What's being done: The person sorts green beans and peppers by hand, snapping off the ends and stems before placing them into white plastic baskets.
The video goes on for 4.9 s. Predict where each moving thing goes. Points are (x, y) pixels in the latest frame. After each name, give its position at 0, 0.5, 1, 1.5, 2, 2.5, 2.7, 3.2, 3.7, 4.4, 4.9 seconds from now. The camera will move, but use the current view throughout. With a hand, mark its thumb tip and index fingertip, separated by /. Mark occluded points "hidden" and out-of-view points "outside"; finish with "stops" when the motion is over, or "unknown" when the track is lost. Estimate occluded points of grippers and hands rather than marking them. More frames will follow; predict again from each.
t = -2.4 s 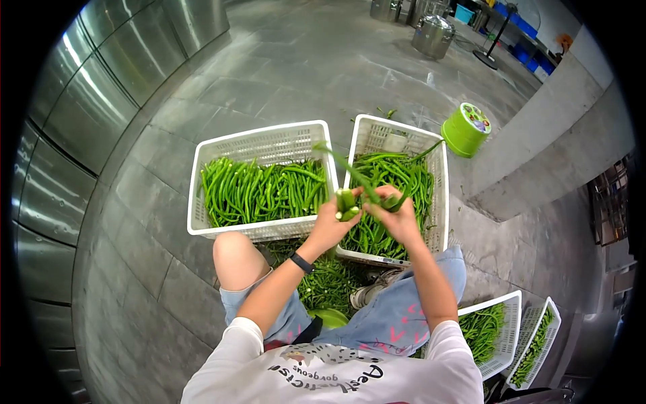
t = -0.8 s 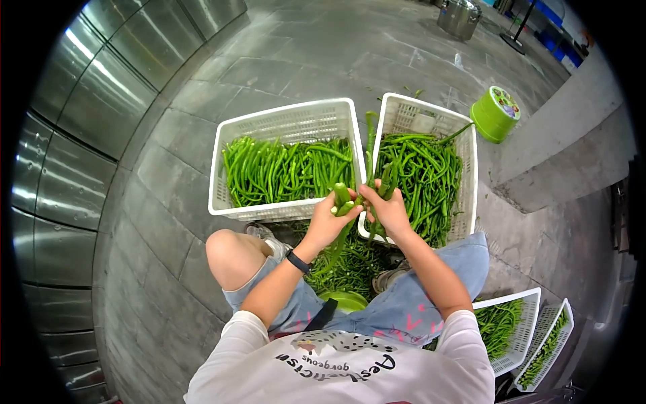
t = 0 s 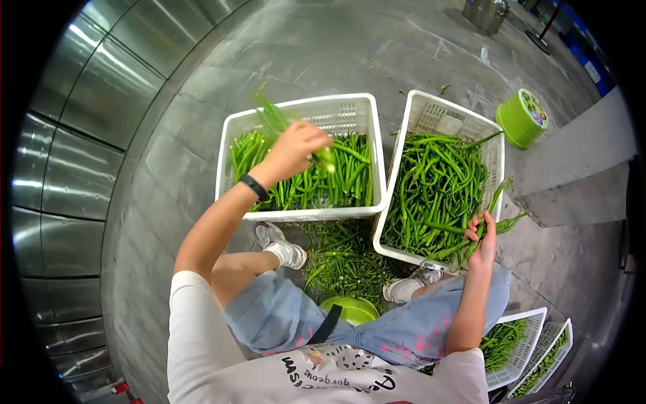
bunch of long green peppers: (296, 136) (348, 166) (354, 166) hidden hidden hidden hidden hidden hidden hidden hidden
bunch of long green peppers: (482, 227) (479, 214) (474, 211) (424, 226) (365, 276) (354, 274) (365, 284) (379, 257) (374, 267) (373, 275) (353, 268)
left hand: (312, 154)/(327, 145) (332, 179)/(343, 181) (349, 149)/(357, 145) (339, 175)/(348, 170) (335, 266)/(343, 255) (333, 295)/(339, 290) (342, 292)/(357, 285) (341, 279)/(351, 267) (354, 282)/(355, 271) (331, 247)/(339, 245) (352, 270)/(355, 260)
right hand: (488, 212)/(482, 217) (481, 203)/(476, 209) (473, 200)/(471, 206) (417, 227)/(419, 230) (360, 292)/(369, 292) (352, 289)/(357, 289) (351, 292)/(352, 295) (379, 252)/(388, 247) (361, 269)/(363, 272) (372, 257)/(365, 274) (351, 281)/(350, 273)

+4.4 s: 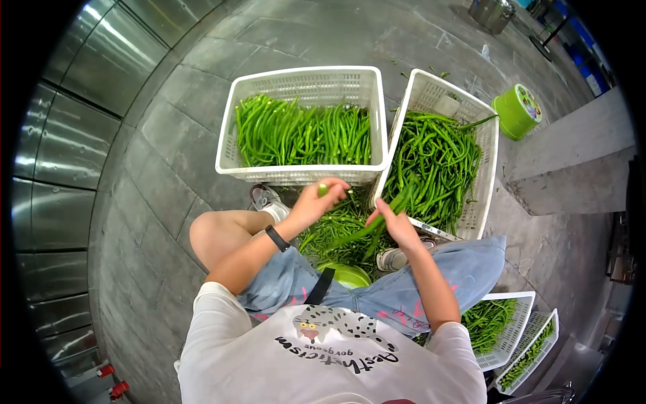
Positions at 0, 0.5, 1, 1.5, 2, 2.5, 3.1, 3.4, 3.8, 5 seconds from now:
bunch of long green peppers: (378, 220) (359, 213) (360, 224) (323, 205) (332, 207) (344, 215) (336, 203) (338, 214) (342, 222) (311, 188)
left hand: (340, 188)/(346, 189) (360, 212)/(362, 204) (365, 232)/(366, 221) (338, 186)/(341, 191) (348, 196)/(343, 190) (362, 223)/(357, 211) (354, 212)/(350, 205) (357, 227)/(351, 219) (351, 225)/(351, 219) (291, 154)/(297, 152)
right hand: (378, 200)/(370, 221) (357, 224)/(355, 220) (385, 200)/(379, 213) (386, 203)/(382, 210) (365, 216)/(364, 203) (378, 197)/(374, 208) (367, 210)/(368, 225) (365, 217)/(365, 234) (360, 224)/(361, 228) (344, 228)/(340, 231)

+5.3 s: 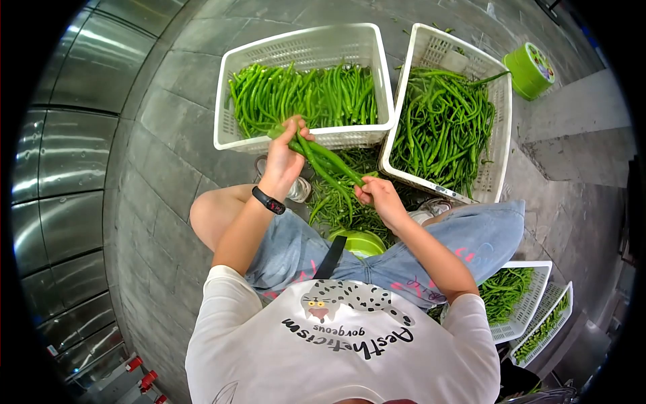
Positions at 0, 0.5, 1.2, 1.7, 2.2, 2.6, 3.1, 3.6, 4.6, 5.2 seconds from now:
bunch of long green peppers: (315, 154) (297, 151) (307, 154) (323, 84) (360, 100) hidden hidden hidden hidden hidden
bunch of long green peppers: hidden hidden hidden hidden hidden hidden (429, 149) (470, 135) (441, 146) (423, 154)
left hand: (291, 119)/(298, 118) (268, 111)/(278, 107) (277, 113)/(288, 111) (331, 86)/(338, 75) (353, 108)/(356, 108) (352, 103)/(369, 98) (335, 109)/(350, 103) (322, 132)/(331, 121) (377, 150)/(391, 131) (425, 181)/(431, 136)
right hand: (365, 188)/(359, 194) (366, 204)/(362, 199) (385, 169)/(374, 180) (384, 210)/(388, 194) (434, 148)/(432, 143) (410, 146)/(395, 136) (420, 145)/(409, 142) (470, 138)/(481, 131) (430, 128)/(434, 127) (420, 161)/(426, 133)

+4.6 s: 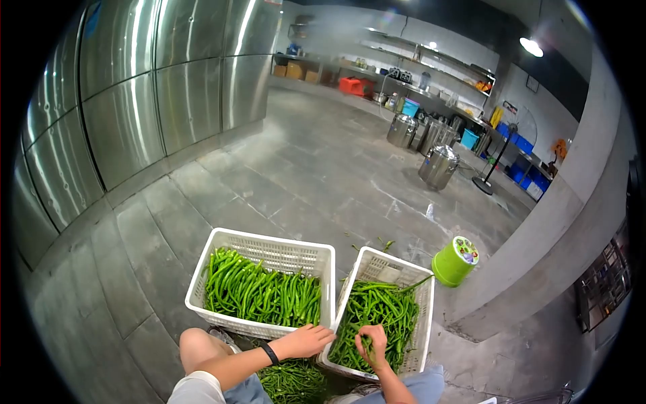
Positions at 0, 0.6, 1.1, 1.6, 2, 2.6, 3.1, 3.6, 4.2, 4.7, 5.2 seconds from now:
bunch of long green peppers: (367, 345) (354, 351) (325, 352) (317, 352) (306, 358) (307, 359) (301, 361) (307, 367) (297, 354) (293, 351) (303, 356)
left hand: (322, 348)/(334, 336) (355, 366)/(360, 340) (337, 355)/(339, 348) (327, 354)/(330, 349) (314, 364)/(321, 359) (320, 364)/(327, 355) (312, 363)/(317, 360) (318, 376)/(322, 374) (310, 357)/(314, 354) (307, 349)/(308, 345) (316, 366)/(316, 361)
right hand: (360, 335)/(363, 334) (352, 355)/(356, 339) (350, 348)/(348, 347) (345, 353)/(343, 357) (327, 362)/(326, 364) (339, 349)/(338, 353) (328, 385)/(333, 384) (330, 353)/(330, 354) (385, 334)/(386, 333) (315, 375)/(309, 365) (329, 353)/(326, 360)

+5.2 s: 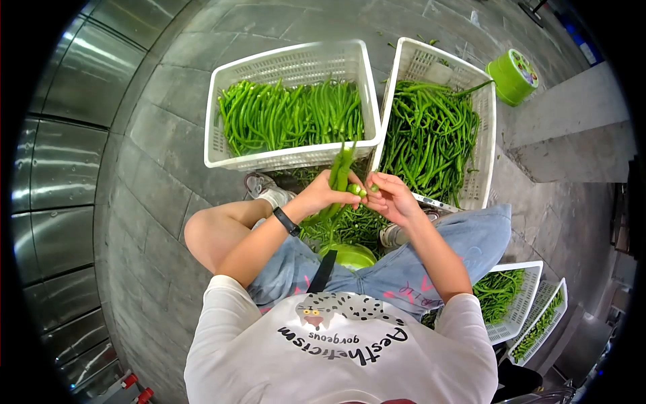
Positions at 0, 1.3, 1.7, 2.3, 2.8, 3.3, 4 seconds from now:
bunch of long green peppers: (341, 185) (349, 188) (346, 189) (340, 194) (349, 215) (348, 201) (343, 198)
left hand: (359, 197)/(359, 190) (363, 201)/(371, 179) (357, 201)/(364, 180) (348, 207)/(362, 187) (357, 233)/(373, 215) (357, 218)/(367, 197) (353, 206)/(354, 186)
right hand: (376, 175)/(373, 186) (418, 146)/(417, 141) (384, 167)/(383, 172) (400, 180)/(406, 196) (379, 197)/(386, 201) (410, 220)/(404, 216) (374, 180)/(372, 199)

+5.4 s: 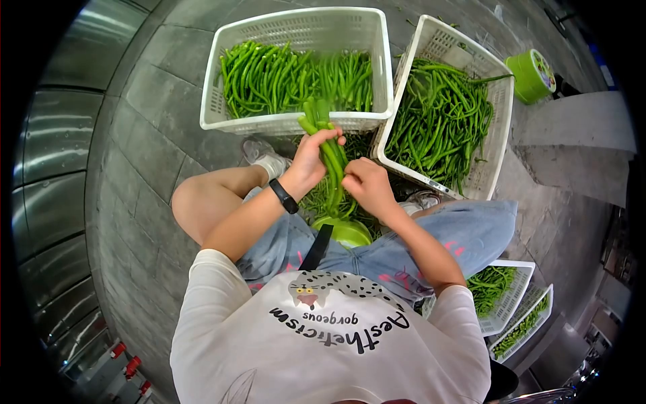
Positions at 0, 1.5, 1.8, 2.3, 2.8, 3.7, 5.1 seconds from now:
bunch of long green peppers: (328, 144) (317, 125) (326, 127) (336, 141) (291, 112) (302, 114) (326, 131)
left hand: (332, 129)/(336, 127) (308, 103)/(311, 103) (317, 104)/(324, 106) (336, 119)/(339, 123) (275, 80)/(280, 82) (286, 86)/(289, 87) (327, 110)/(328, 105)
right hand: (349, 176)/(350, 175) (356, 163)/(351, 171) (364, 173)/(367, 174) (350, 206)/(351, 196) (379, 186)/(385, 180) (393, 156)/(390, 160) (354, 176)/(358, 177)

